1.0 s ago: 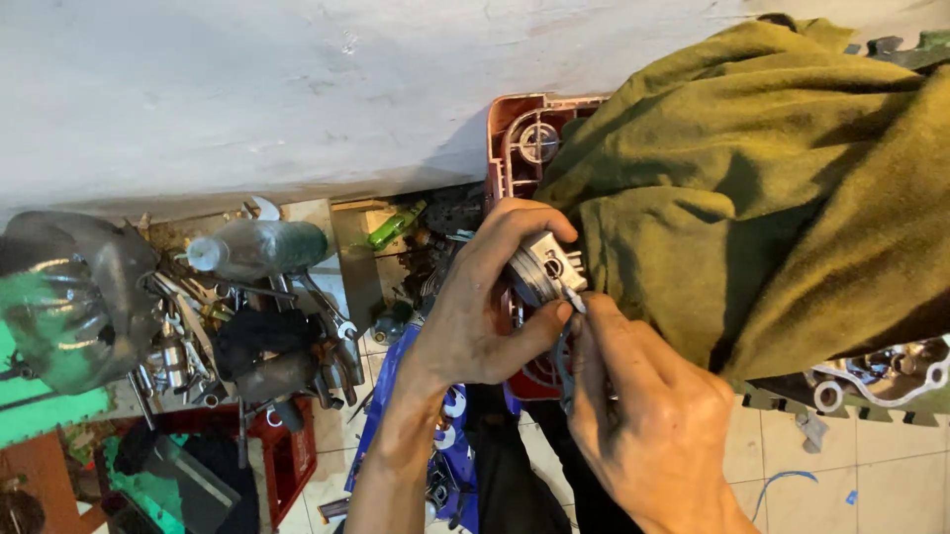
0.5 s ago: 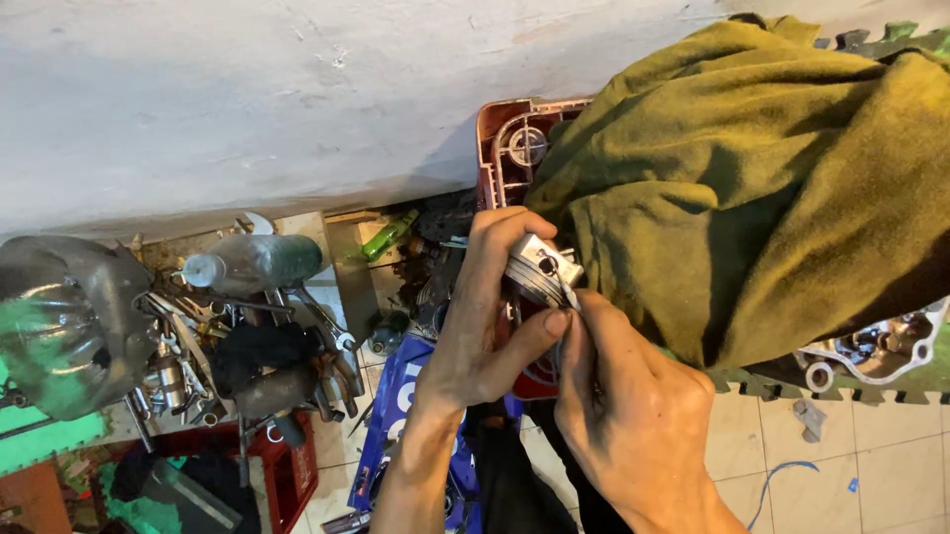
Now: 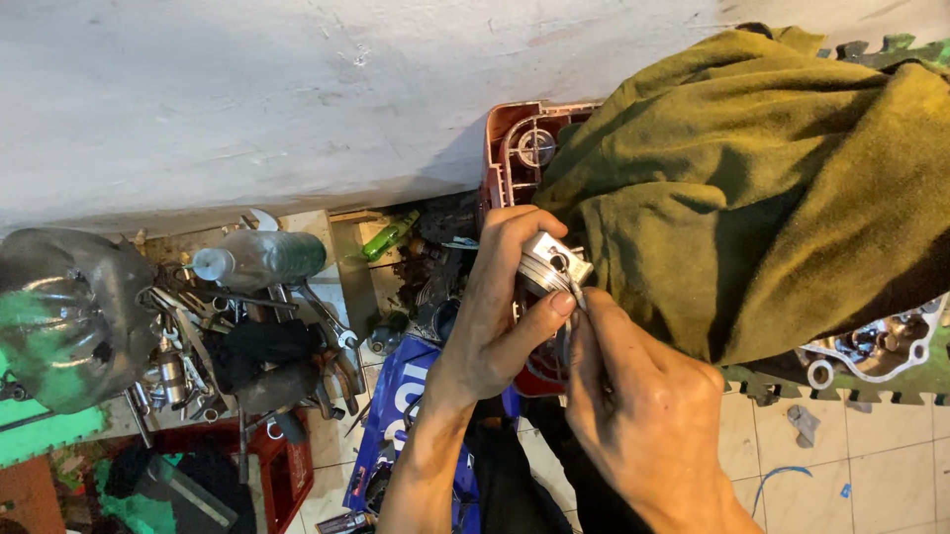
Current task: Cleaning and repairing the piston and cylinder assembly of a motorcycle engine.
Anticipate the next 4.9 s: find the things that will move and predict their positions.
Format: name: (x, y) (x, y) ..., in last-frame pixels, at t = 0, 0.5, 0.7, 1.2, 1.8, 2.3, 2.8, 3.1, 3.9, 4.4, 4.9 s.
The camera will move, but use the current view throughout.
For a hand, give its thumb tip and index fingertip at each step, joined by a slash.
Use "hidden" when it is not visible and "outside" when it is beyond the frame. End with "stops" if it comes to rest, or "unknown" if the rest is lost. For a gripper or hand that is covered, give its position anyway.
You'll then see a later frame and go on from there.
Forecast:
silver engine piston: (552, 267) (550, 269) (547, 269) (546, 268) (518, 263) (523, 263) (534, 267) (531, 269) (543, 277) (538, 275) (546, 285)
thin metal pick tool: (579, 298) (596, 312) (593, 310) (575, 301) (558, 298) (563, 295) (558, 301) (558, 303) (566, 307) (627, 244) (575, 229)
left hand: (567, 301)/(552, 228) (569, 307)/(551, 228) (573, 303)/(548, 234) (570, 302)/(545, 234) (543, 307)/(543, 245) (555, 299)/(551, 243) (560, 311)/(547, 240) (563, 309)/(544, 240) (566, 305)/(552, 245) (550, 326)/(552, 227) (603, 313)/(536, 239)
right hand: (578, 330)/(592, 289) (595, 337)/(601, 313) (593, 337)/(597, 311) (580, 340)/(582, 325) (586, 344)/(576, 306) (574, 328)/(579, 319) (559, 326)/(568, 334) (562, 327)/(573, 334) (565, 335)/(571, 331) (644, 263)/(624, 208) (552, 252)/(536, 205)

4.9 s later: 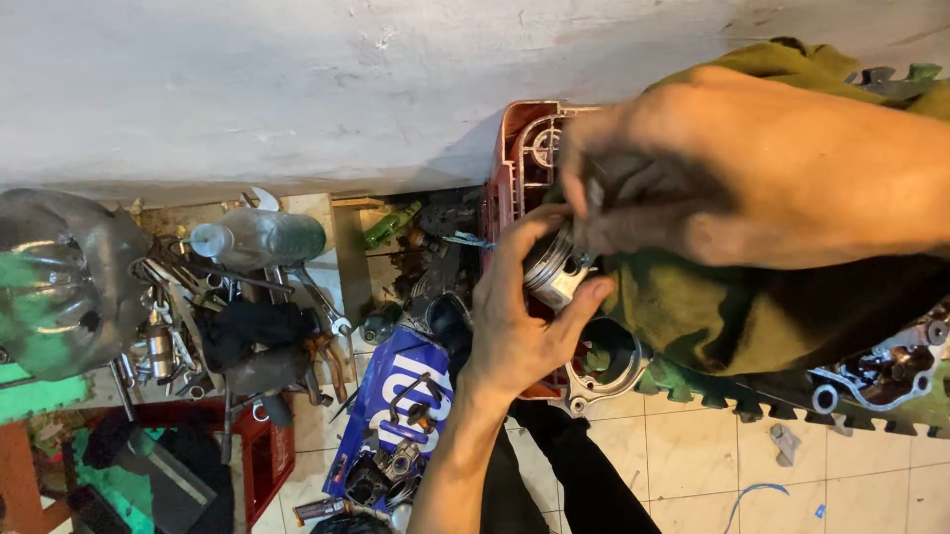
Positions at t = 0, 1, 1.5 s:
silver engine piston: (558, 268) (559, 297) (541, 300)
thin metal pick tool: (592, 208) (604, 336) (579, 328)
left hand: (613, 297)/(551, 222) (576, 337)/(569, 275) (560, 325)/(544, 271)
right hand: (570, 229)/(555, 184) (615, 347)/(623, 339) (586, 356)/(590, 322)

